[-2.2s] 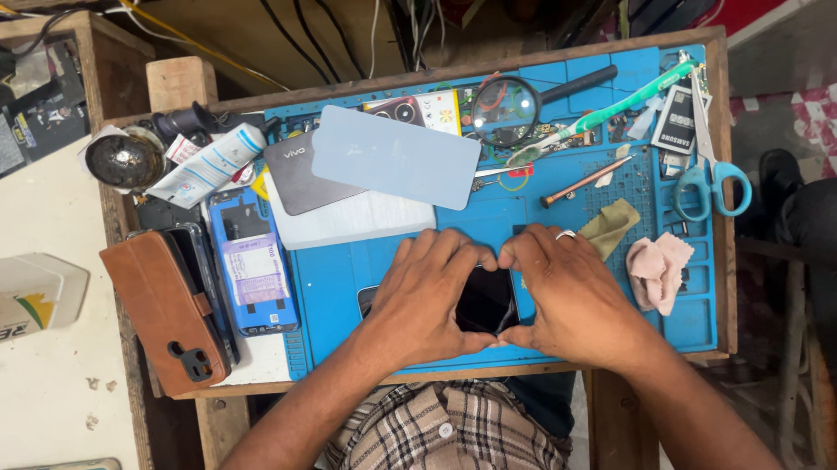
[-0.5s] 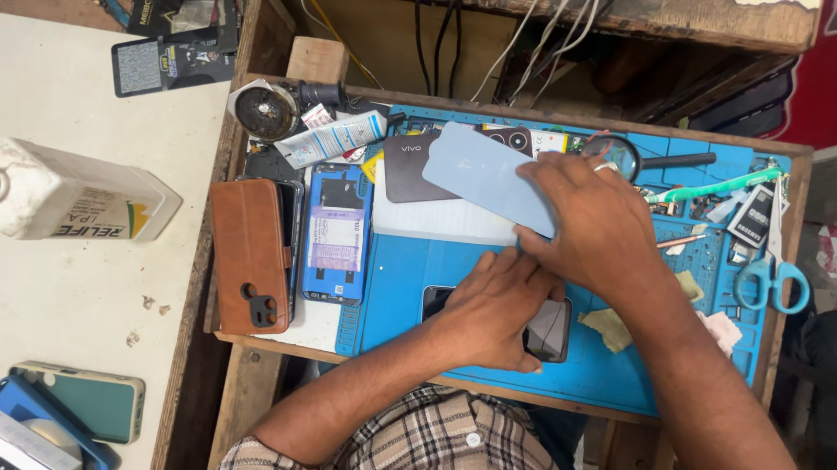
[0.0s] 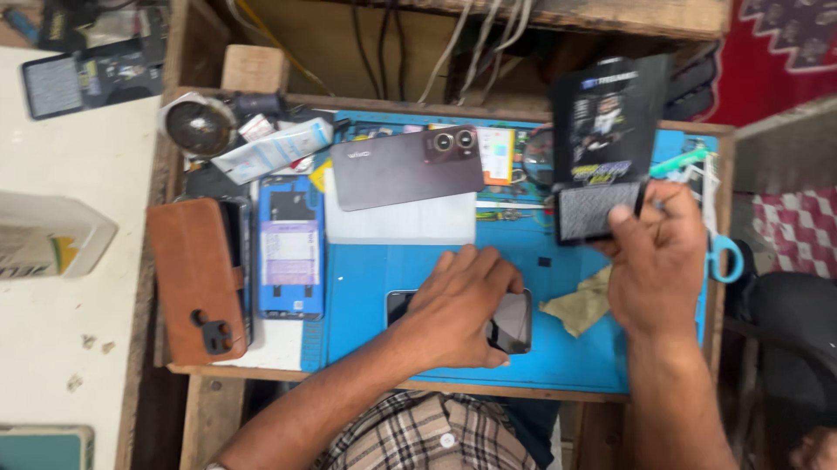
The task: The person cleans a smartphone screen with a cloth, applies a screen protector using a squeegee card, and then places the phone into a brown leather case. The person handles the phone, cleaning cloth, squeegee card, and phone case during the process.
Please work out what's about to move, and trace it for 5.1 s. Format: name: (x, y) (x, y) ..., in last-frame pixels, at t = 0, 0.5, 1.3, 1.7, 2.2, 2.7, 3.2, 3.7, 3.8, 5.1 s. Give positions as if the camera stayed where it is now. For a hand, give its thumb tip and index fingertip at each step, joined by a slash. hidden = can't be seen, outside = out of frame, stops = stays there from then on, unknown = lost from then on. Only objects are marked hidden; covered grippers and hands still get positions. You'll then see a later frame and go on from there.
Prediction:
backing card, light blue on one side and printed black on the other: (605, 150) (607, 193) (610, 255) (619, 258) (613, 259) (612, 257) (612, 257) (612, 255) (613, 256) (646, 259)

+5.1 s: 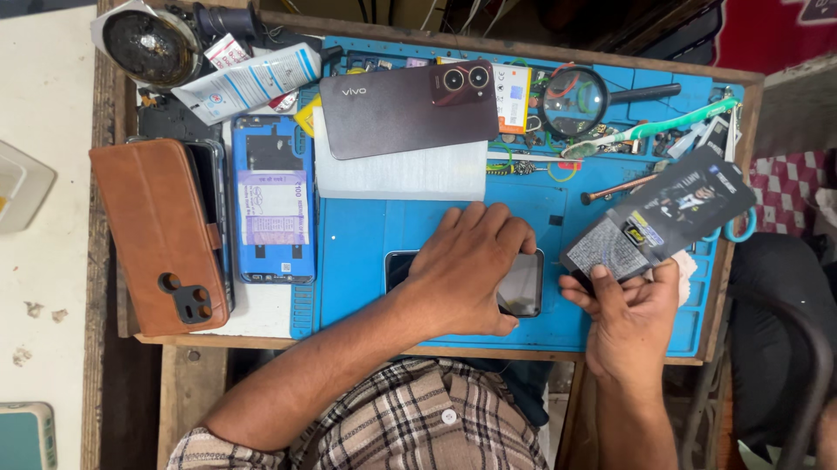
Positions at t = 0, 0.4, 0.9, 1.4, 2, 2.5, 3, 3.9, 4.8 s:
backing card, light blue on one side and printed black on the other: (658, 219) (665, 227) (644, 224) (626, 212) (627, 211) (630, 212) (630, 212) (633, 219) (637, 222)
right hand: (601, 263)/(630, 241) (603, 270)/(642, 246) (585, 270)/(620, 253) (577, 267)/(611, 246) (577, 266)/(607, 243) (579, 266)/(605, 239) (578, 266)/(608, 241) (578, 272)/(606, 246) (582, 273)/(611, 246)

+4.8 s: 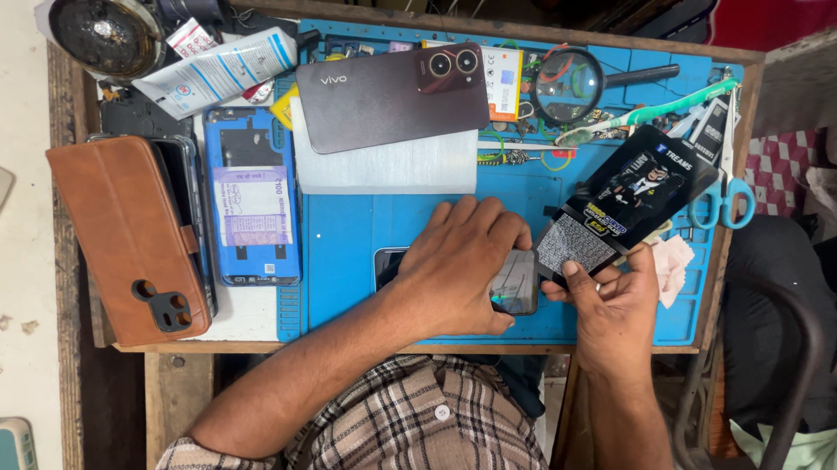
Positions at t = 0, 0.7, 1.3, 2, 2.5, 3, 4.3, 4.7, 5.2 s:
backing card, light blue on one side and printed black on the other: (626, 208) (629, 207) (629, 207) (626, 203) (621, 201) (616, 203) (563, 306) (592, 275) (631, 232)
left hand: (501, 321)/(515, 247) (500, 320)/(516, 248) (497, 320)/(518, 249) (499, 320)/(517, 247) (498, 322)/(517, 250) (500, 322)/(518, 248) (494, 330)/(506, 257) (499, 324)/(510, 251) (488, 305)/(507, 243)
right hand: (570, 260)/(600, 232) (572, 260)/(598, 230) (569, 260)/(595, 232) (570, 259)/(595, 228) (569, 258)/(595, 226) (567, 257)/(592, 224) (633, 208)/(636, 205) (586, 210)/(589, 207) (583, 230)/(586, 224)

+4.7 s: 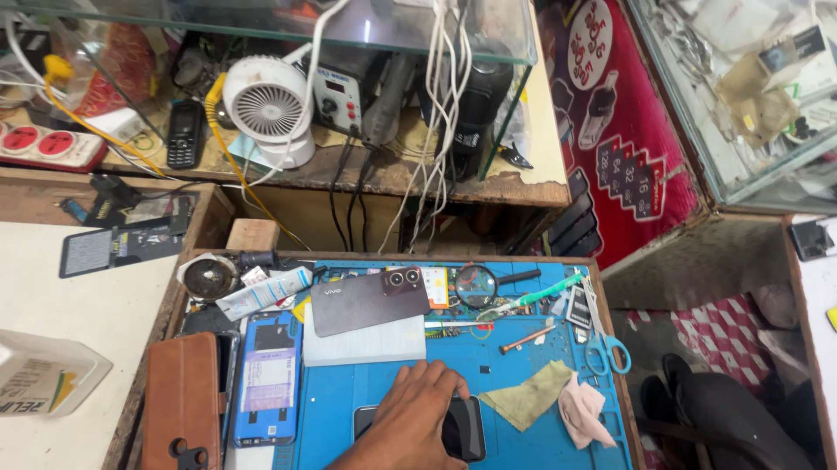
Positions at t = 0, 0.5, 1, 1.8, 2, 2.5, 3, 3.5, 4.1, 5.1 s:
backing card, light blue on one side and printed black on the other: (557, 439) (574, 392) (545, 362) (534, 357) (541, 361) (546, 372) (553, 371) (544, 387) (547, 376) (546, 372)
left hand: outside/(458, 401) (452, 457)/(456, 396) outside/(465, 396) stops
right hand: (543, 383)/(547, 381) (536, 395)/(539, 391) (514, 399)/(517, 393) (507, 402)/(509, 397) (508, 403)/(509, 398) (510, 404)/(511, 399) (514, 403)/(515, 399) (506, 406)/(507, 410) stops

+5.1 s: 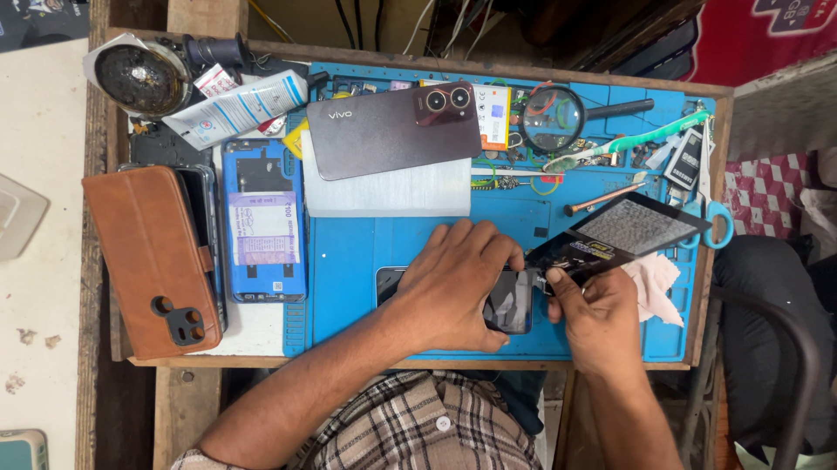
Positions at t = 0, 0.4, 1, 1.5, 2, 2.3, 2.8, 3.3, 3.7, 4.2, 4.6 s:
backing card, light blue on one side and printed black on the other: (611, 240) (610, 236) (622, 249) (632, 251) (614, 247) (614, 241) (614, 239) (620, 237) (611, 238) (605, 237) (601, 242)
right hand: (548, 270)/(551, 273) (551, 269)/(556, 268) (560, 273)/(568, 267) (570, 273)/(580, 268) (548, 276)/(557, 275) (548, 275)/(554, 278) (548, 272)/(553, 278) (552, 271)/(557, 272) (546, 273)/(552, 271) stops

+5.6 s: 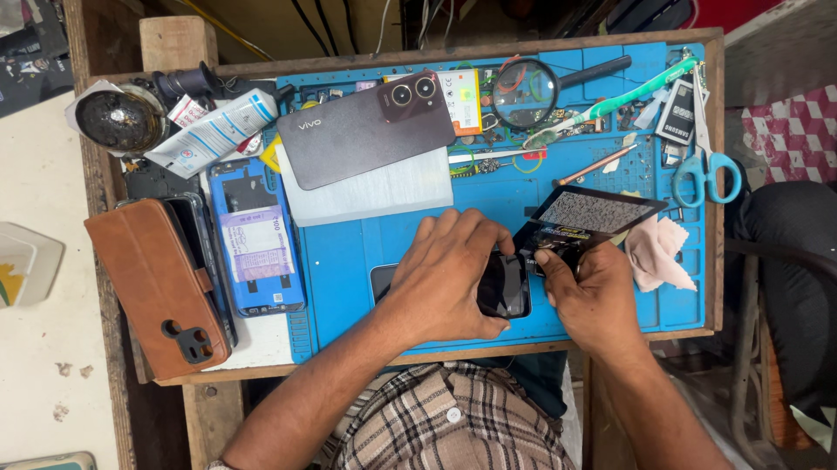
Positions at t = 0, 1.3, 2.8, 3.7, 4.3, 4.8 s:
backing card, light blue on one side and printed black on the other: (583, 227) (593, 214) (589, 189) (583, 310) (646, 218) (649, 200)
right hand: (537, 252)/(540, 261) (537, 253)/(545, 258) (544, 245)/(547, 239) (631, 293)/(634, 281) (607, 263)/(623, 254) (579, 254)/(596, 244)

